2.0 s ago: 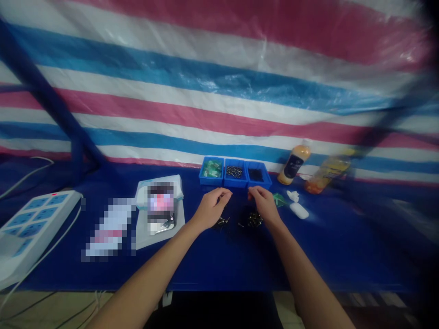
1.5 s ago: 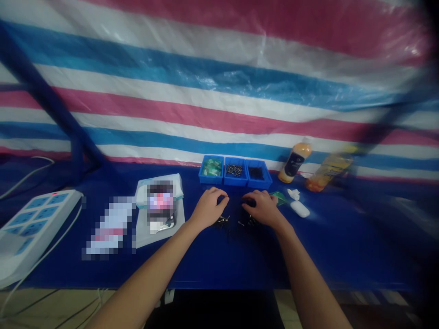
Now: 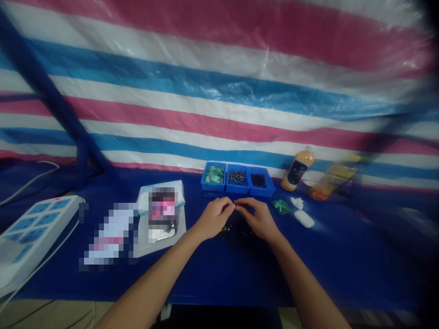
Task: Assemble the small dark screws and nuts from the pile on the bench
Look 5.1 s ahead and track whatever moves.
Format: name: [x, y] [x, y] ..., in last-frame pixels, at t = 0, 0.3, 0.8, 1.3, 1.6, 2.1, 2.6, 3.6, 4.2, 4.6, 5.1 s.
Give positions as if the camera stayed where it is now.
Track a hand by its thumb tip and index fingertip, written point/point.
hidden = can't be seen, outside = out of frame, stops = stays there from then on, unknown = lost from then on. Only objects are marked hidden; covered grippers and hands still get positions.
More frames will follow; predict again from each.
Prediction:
left hand: [234, 205]/[234, 212] [235, 205]/[233, 212] [232, 200]/[232, 208] [225, 209]/[228, 209] [225, 213]/[230, 211] [225, 215]/[231, 211] [223, 212]/[231, 208] stops
right hand: [238, 207]/[234, 204] [240, 204]/[239, 212] [246, 195]/[246, 192] [231, 218]/[229, 215] [230, 216]/[229, 215] [232, 215]/[232, 216] [233, 214]/[233, 216] [230, 222]/[225, 224] [227, 229]/[227, 226] [226, 229]/[230, 224] [230, 226]/[230, 225]

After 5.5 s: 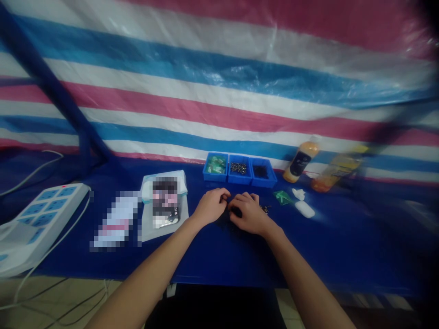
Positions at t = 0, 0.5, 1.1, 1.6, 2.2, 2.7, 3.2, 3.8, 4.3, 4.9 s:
left hand: [222, 201]/[231, 198] [222, 201]/[231, 198] [222, 200]/[231, 199] [231, 191]/[232, 198] [235, 194]/[237, 195] [227, 196]/[229, 195] [228, 200]/[233, 199] [228, 198]/[232, 197] [230, 199]/[232, 197] [236, 196]/[238, 194]
right hand: [233, 214]/[231, 213] [228, 211]/[228, 214] [229, 211]/[229, 213] [239, 201]/[236, 200] [241, 192]/[242, 202] [246, 192]/[246, 190] [242, 200]/[238, 201] [246, 196]/[244, 196] [244, 198]/[243, 196] [240, 195]/[238, 193]

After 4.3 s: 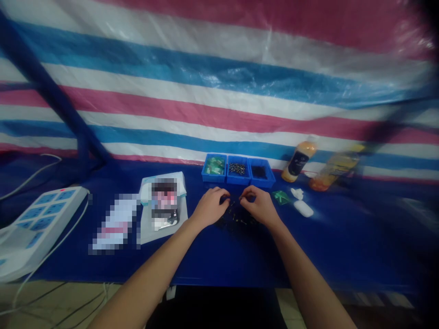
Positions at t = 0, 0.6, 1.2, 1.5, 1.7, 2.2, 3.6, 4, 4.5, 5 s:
left hand: [229, 200]/[231, 197] [235, 197]/[236, 195] [233, 191]/[234, 198] [231, 192]/[233, 197] [227, 194]/[229, 195] [226, 201]/[228, 201] stops
right hand: [243, 199]/[242, 197] [238, 196]/[237, 194] [240, 193]/[239, 198] [245, 187]/[245, 182] [240, 193]/[239, 185] [237, 205]/[234, 206] [242, 193]/[243, 196] [247, 187]/[252, 201] [246, 188]/[245, 189] [238, 197]/[237, 196]

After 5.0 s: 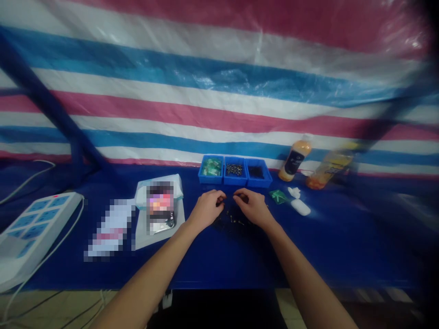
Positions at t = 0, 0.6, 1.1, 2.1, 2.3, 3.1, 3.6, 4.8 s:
left hand: [222, 204]/[227, 201] [227, 193]/[227, 191] [222, 189]/[222, 192] [220, 193]/[223, 195] [222, 190]/[224, 194] [231, 197]/[232, 196] [224, 193]/[227, 190] [219, 195]/[221, 195]
right hand: [235, 198]/[234, 197] [233, 197]/[230, 198] [243, 185]/[244, 180] [224, 214]/[223, 215] [227, 208]/[225, 208] [235, 194]/[236, 202] [247, 186]/[247, 188] [221, 217]/[220, 217]

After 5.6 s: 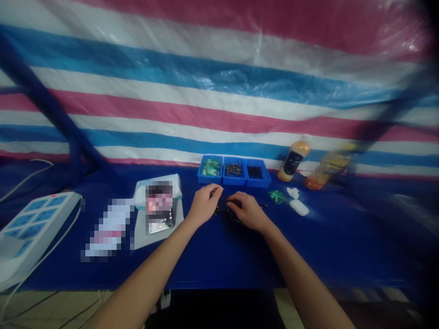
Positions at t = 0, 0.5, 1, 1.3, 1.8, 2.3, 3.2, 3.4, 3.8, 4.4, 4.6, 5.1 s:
left hand: [221, 189]/[224, 191] [227, 197]/[230, 196] [223, 194]/[226, 193] [222, 194]/[225, 193] [227, 199]/[230, 196] [229, 199]/[230, 193] [228, 195]/[229, 196] [224, 194]/[226, 195] [218, 198]/[221, 198] [221, 201]/[223, 199] stops
right hand: [229, 203]/[226, 203] [233, 199]/[228, 193] [243, 189]/[244, 193] [252, 182]/[255, 180] [233, 199]/[230, 198] [235, 200]/[230, 196] [252, 185]/[253, 182] [250, 188]/[250, 186] [231, 210]/[226, 207] [229, 211]/[227, 212] stops

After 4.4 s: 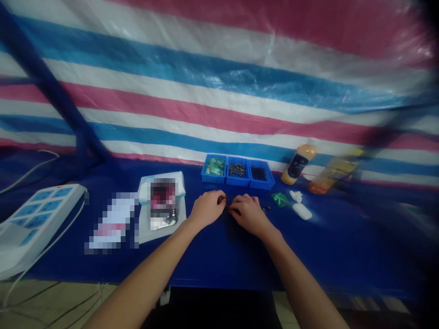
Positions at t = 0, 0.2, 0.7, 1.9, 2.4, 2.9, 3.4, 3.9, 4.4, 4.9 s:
small dark nut: hidden hidden hidden hidden hidden [239, 202] [238, 199] [241, 197] [248, 193] [253, 184]
left hand: [223, 201]/[226, 199] [224, 201]/[226, 199] [224, 201]/[226, 199] [224, 201]/[226, 199] [224, 201]/[226, 199] [234, 199]/[236, 202] [233, 199]/[235, 202] [232, 196]/[233, 199] stops
right hand: [232, 211]/[229, 212] [232, 209]/[231, 211] [232, 209]/[232, 211] [233, 210]/[231, 211] [231, 213]/[232, 213] [240, 207]/[239, 207] [241, 202]/[237, 199] [243, 198]/[243, 198] [249, 193]/[255, 204] [255, 185]/[255, 188]

